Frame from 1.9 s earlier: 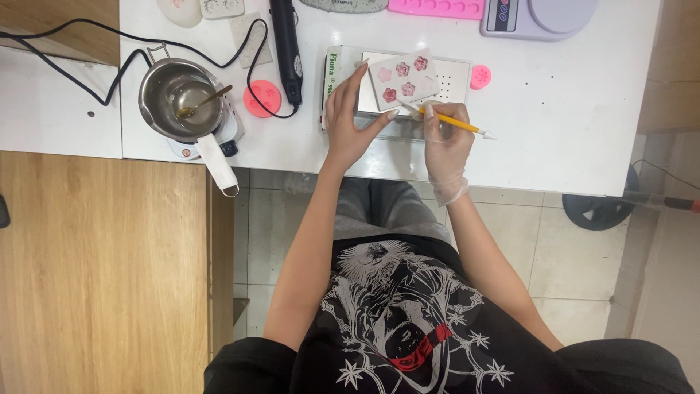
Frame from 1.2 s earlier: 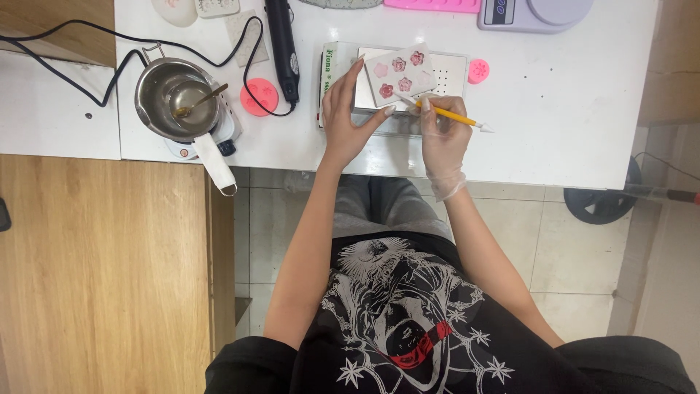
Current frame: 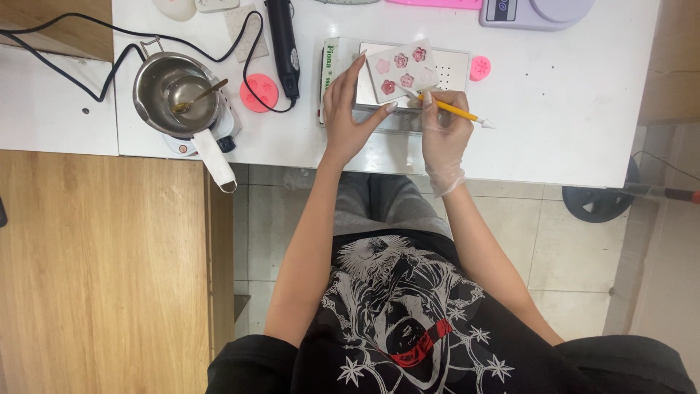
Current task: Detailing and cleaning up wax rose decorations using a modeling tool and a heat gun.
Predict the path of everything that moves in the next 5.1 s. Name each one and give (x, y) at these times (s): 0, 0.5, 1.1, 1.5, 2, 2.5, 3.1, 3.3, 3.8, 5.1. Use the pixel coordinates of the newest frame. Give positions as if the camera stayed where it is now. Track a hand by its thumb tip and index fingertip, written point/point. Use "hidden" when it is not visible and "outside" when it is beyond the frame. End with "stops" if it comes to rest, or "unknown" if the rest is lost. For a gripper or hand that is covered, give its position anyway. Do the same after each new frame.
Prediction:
yellow modeling tool with white tips: (448, 108) (447, 108) (448, 108) (453, 108) (458, 110) (447, 126) (459, 117) (460, 118) (443, 123) (438, 120)
right hand: (428, 97)/(430, 99) (425, 97)/(428, 98) (426, 97)/(429, 97) (431, 96)/(433, 95) (437, 95)/(437, 99) (427, 107)/(431, 104) (443, 99)/(441, 99) (446, 100)/(443, 102) (416, 112)/(426, 111) (412, 110)/(423, 111)

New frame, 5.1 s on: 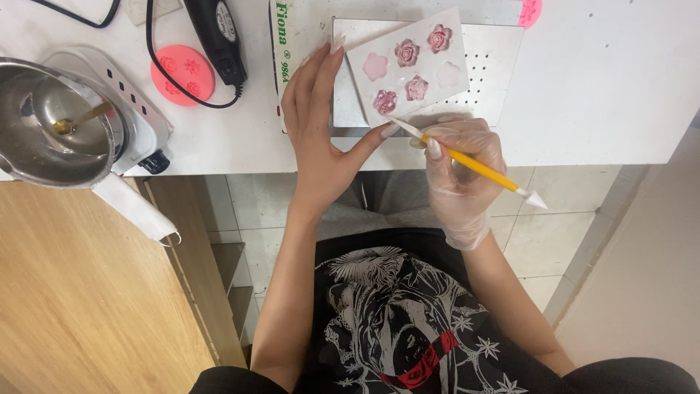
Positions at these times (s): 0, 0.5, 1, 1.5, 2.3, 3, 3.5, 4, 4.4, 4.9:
right hand: (426, 139)/(444, 141) (428, 138)/(445, 139) (436, 137)/(454, 139) (424, 144)/(440, 147) (429, 143)/(443, 145) (433, 142)/(449, 144) (436, 137)/(454, 139) (437, 134)/(452, 137) (434, 129)/(452, 132) (435, 123)/(452, 126)

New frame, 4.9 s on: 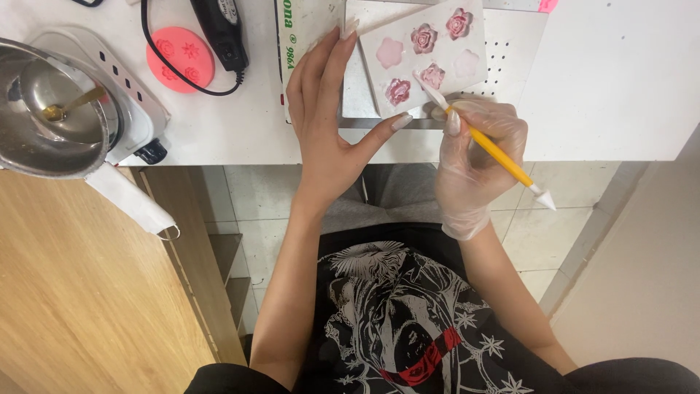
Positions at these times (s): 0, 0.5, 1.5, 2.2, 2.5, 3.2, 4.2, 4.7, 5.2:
yellow modeling tool with white tips: (490, 148) (508, 153) (467, 170) (478, 165) (456, 185) (435, 191) (458, 184) (468, 180) (477, 175)
right hand: (449, 112)/(468, 116) (474, 120)/(489, 124) (445, 130)/(463, 148) (454, 124)/(472, 139) (431, 142)/(453, 150) (403, 149)/(424, 161) (428, 140)/(447, 146) (438, 135)/(460, 140) (449, 132)/(469, 139)

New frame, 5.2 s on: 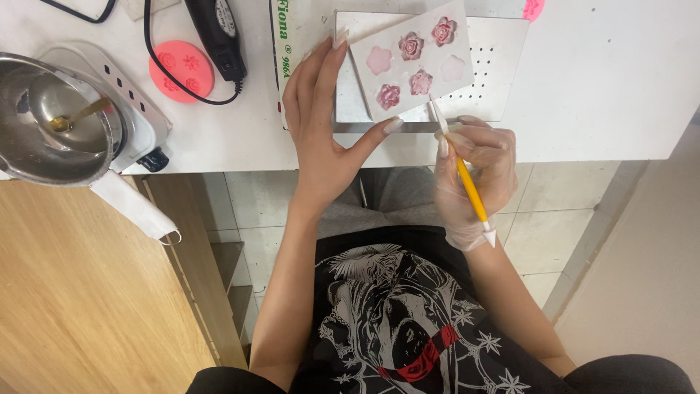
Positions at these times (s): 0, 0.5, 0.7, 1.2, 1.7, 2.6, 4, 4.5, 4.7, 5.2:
yellow modeling tool with white tips: (466, 178) (472, 176) (473, 173) (479, 171) (495, 175) (453, 179) (478, 161) stops
right hand: (438, 137)/(458, 143) (446, 134)/(465, 142) (449, 131)/(467, 142) (455, 128)/(472, 136) (475, 129)/(493, 144) (436, 141)/(449, 160) (434, 133)/(450, 132) stops

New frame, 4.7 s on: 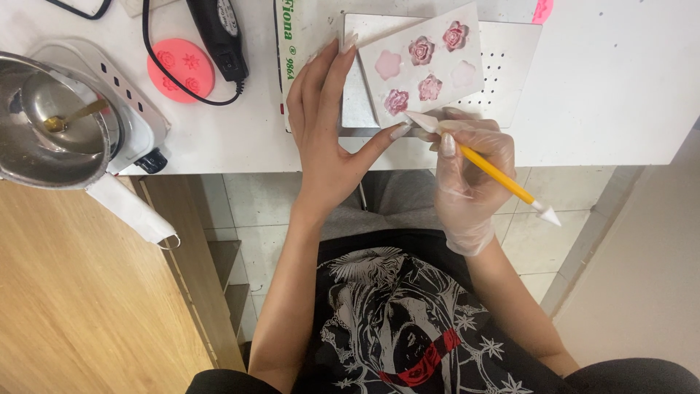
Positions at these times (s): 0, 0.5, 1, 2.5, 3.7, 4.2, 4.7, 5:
yellow modeling tool with white tips: (486, 166) (484, 166) (483, 165) (478, 158) (483, 157) (488, 153) (495, 152) (509, 147)
left hand: (402, 131)/(348, 61) (404, 130)/(350, 60) (402, 131)/(348, 61) (399, 135)/(347, 61) (399, 136)/(347, 62) (398, 133)/(348, 61) (399, 130)/(345, 52) (402, 122)/(346, 40)
right hand: (443, 136)/(456, 135) (441, 136)/(457, 135) (440, 135)/(455, 135) (443, 131)/(450, 126) (448, 137)/(451, 132) (448, 132)/(451, 131) (453, 126)/(457, 122) (466, 118)/(473, 115)

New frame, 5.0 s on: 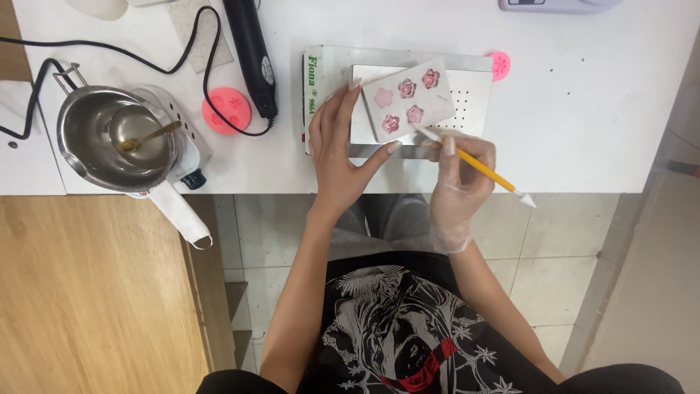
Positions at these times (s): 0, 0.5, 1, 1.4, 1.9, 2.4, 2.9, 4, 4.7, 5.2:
yellow modeling tool with white tips: (477, 165) (473, 174) (534, 210) (551, 206) (558, 207) (402, 251) (281, 238) (158, 255) (121, 284) (159, 203)
black heat gun with red nozzle: (249, 44) (249, 44) (249, 44) (249, 44) (249, 44) (249, 44) (249, 44) (259, 85) (247, 43) outside
left hand: (396, 151)/(355, 93) (397, 152)/(358, 98) (385, 146)/(329, 97) (327, 191)/(285, 165) (322, 335)/(341, 320) unknown
right hand: (443, 145)/(448, 144) (445, 153)/(455, 152) (499, 182)/(499, 179) (530, 177)/(518, 170) (556, 178)/(537, 155) (367, 234)/(354, 202) (305, 228)/(295, 182) (247, 143)/(215, 140) (238, 110)/(207, 100) outside

